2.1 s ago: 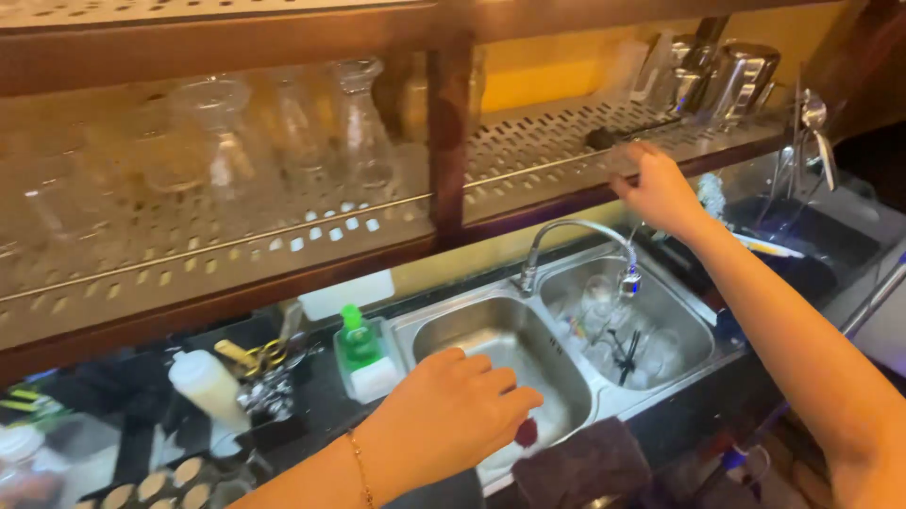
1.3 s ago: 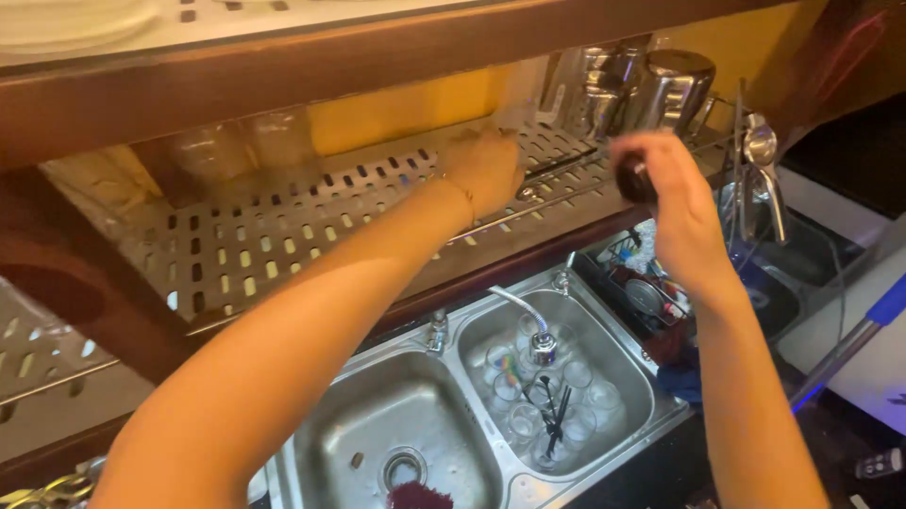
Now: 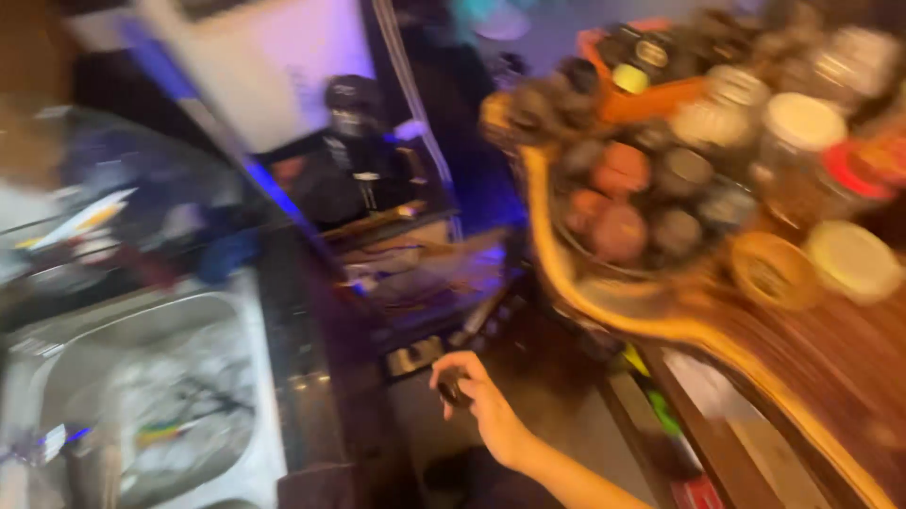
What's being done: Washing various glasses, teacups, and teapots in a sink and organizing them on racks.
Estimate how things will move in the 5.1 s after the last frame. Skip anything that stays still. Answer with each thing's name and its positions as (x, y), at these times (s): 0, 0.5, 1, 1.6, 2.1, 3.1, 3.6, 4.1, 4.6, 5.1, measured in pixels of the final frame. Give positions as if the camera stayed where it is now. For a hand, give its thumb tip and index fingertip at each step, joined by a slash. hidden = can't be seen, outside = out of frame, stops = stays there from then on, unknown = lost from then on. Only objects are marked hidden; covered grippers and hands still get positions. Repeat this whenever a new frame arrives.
small dark teapot lid: (453, 386) (673, 208) (633, 197) hidden hidden hidden hidden hidden hidden hidden
bunch of metal spoons and stirrers: hidden hidden (398, 382) (351, 492) outside outside outside outside outside outside
clear purple stirrer: hidden hidden (385, 365) (325, 472) outside outside outside outside outside outside
right hand: (467, 378)/(444, 367) (661, 220)/(683, 191) (635, 219)/(635, 188) (367, 438)/(335, 424) outside outside outside outside outside outside

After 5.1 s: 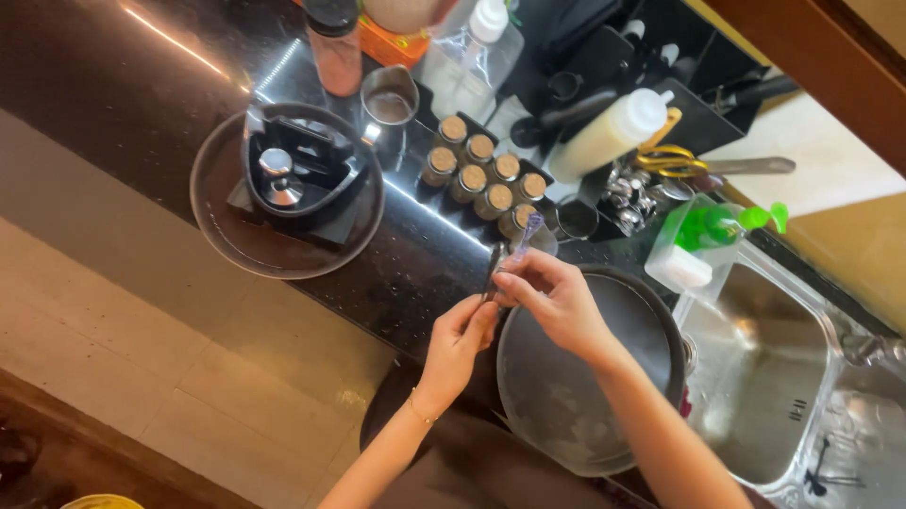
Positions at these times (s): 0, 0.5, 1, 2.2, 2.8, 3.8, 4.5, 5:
bunch of metal spoons and stirrers: (491, 287) (387, 324) (444, 276) (646, 176) (653, 184) hidden hidden hidden
long metal spoon: hidden hidden hidden hidden hidden hidden (653, 183) (737, 308)
left hand: (489, 305)/(498, 320) (384, 308)/(403, 322) (430, 250)/(441, 276) (459, 330)/(472, 307) (460, 321)/(472, 303) (685, 312)/(681, 292) (574, 388)/(573, 369) (618, 362)/(623, 348)
right hand: (505, 281)/(503, 277) outside (495, 306)/(502, 245) (671, 186)/(694, 196) (691, 179)/(679, 153) outside/(840, 494) (673, 189)/(673, 181) (865, 287)/(845, 301)

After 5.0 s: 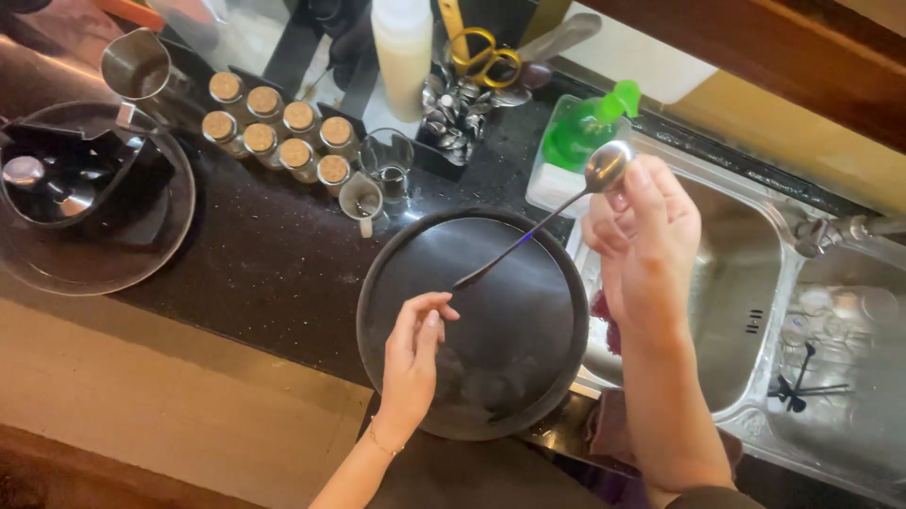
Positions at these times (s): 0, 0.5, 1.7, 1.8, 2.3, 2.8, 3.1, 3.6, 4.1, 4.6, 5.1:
long metal spoon: (535, 229) (736, 323) (676, 306) (674, 291) (655, 280) hidden hidden hidden hidden (751, 346) (701, 298)
left hand: (438, 318)/(450, 301) (736, 319)/(746, 319) (687, 286)/(681, 296) (679, 275)/(676, 284) (654, 283)/(654, 273) (683, 281)/(672, 260) (676, 262)/(668, 248) (642, 268)/(649, 264) (667, 293)/(674, 282) (769, 361)/(758, 349) (687, 277)/(680, 265)
right hand: (646, 168)/(629, 192) (801, 316)/(768, 322) (790, 244)/(838, 215) (771, 250)/(826, 223) (674, 281)/(682, 281) (635, 282)/(649, 278) (655, 278)/(671, 269) (667, 265)/(646, 273) (737, 269)/(730, 254) (712, 254)/(695, 242) (618, 347)/(615, 328)

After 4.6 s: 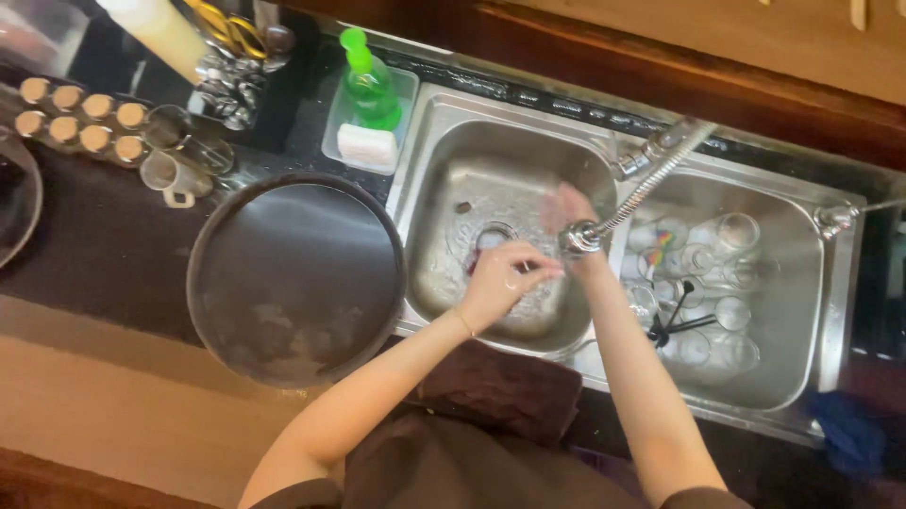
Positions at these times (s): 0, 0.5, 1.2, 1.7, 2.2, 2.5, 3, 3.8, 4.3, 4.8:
long metal spoon: (541, 269) (358, 197) hidden hidden hidden hidden hidden hidden hidden hidden
flexible chrome faucet spout: (640, 191) (640, 191) (640, 191) (689, 216) (741, 254) (757, 256) (823, 224) (839, 242) stops
bunch of black stirrers: (675, 322) (675, 322) (675, 322) (675, 322) (675, 322) (675, 322) (675, 322) (690, 312) (682, 324) (714, 305)
left hand: (555, 280)/(551, 272) (332, 177)/(333, 169) (286, 140)/(245, 85) (598, 278)/(607, 244) (648, 310)/(656, 248) (668, 315)/(670, 271) (765, 310)/(724, 264) (654, 313)/(642, 281) (675, 300)/(669, 268) (670, 327)/(664, 307)
right hand: (567, 202)/(556, 194) (496, 306)/(496, 289) (490, 301)/(493, 280) (645, 324)/(658, 297) (649, 227)/(658, 196) (609, 206)/(628, 170) (716, 326)/(705, 308) (660, 332)/(662, 315) (665, 317)/(669, 303) (730, 286)/(718, 287)

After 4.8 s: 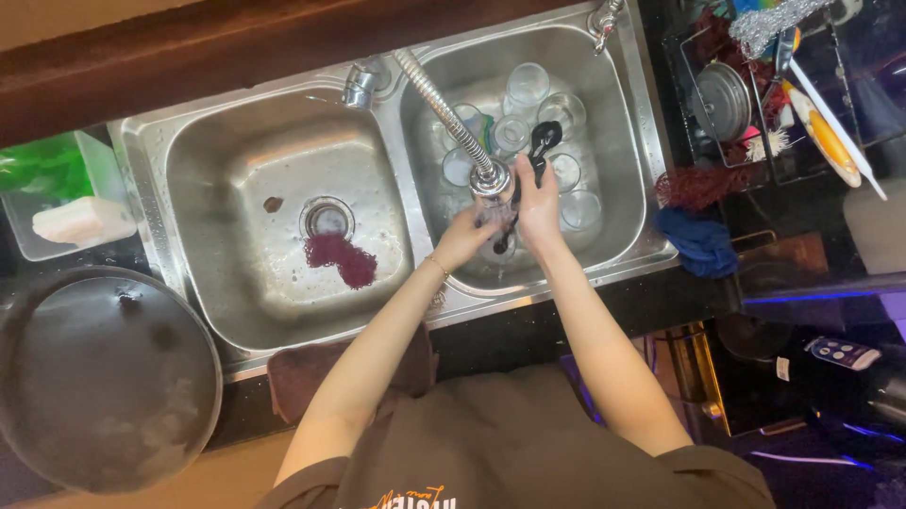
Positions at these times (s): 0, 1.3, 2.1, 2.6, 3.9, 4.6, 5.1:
bunch of black stirrers: (524, 184) (483, 215) (449, 247) (539, 198) (518, 218) (655, 199) hidden
left hand: (501, 224)/(496, 204) (492, 229)/(479, 242) (468, 248)/(462, 264) (498, 189)/(510, 204) (474, 199)/(500, 211) (503, 261)/(507, 253) (511, 243)/(501, 244)
right hand: (523, 159)/(518, 164) (514, 159)/(498, 150) (493, 197)/(485, 193) (546, 159)/(547, 188) (560, 174)/(551, 182) (610, 181)/(627, 205) unknown

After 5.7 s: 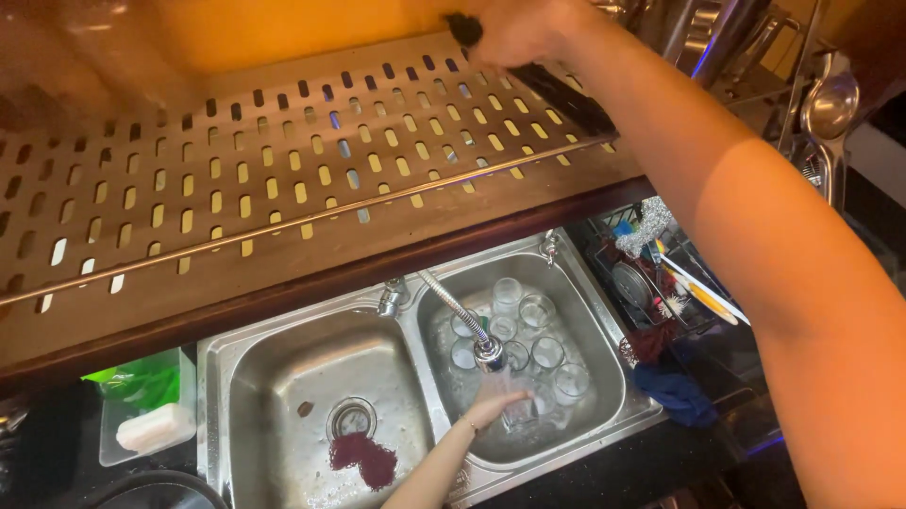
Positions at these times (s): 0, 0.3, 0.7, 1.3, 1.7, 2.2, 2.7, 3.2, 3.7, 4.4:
clear drinking glass: (518, 406) (510, 398) (510, 395) (503, 399) (500, 399) (512, 407) (548, 402) (637, 386) (598, 116) hidden
clear drinking glass: hidden hidden hidden hidden hidden hidden hidden (516, 398) (509, 392) (498, 375)
left hand: (526, 394)/(527, 390) (504, 379)/(522, 379) (527, 413)/(514, 397) (525, 412)/(509, 390) (513, 419)/(502, 385) (509, 435)/(481, 388) (499, 426)/(501, 426) (499, 382)/(511, 385) (489, 371)/(521, 374) (516, 391)/(488, 363)
right hand: (478, 65)/(488, 46) (519, 78)/(521, 41) (524, 382)/(523, 371) (502, 392)/(509, 401) (498, 403)/(501, 406) (501, 407)/(524, 367) (545, 368)/(523, 382) (649, 362)/(595, 363) (543, 194)/(579, 62) (526, 241)/(519, 222)

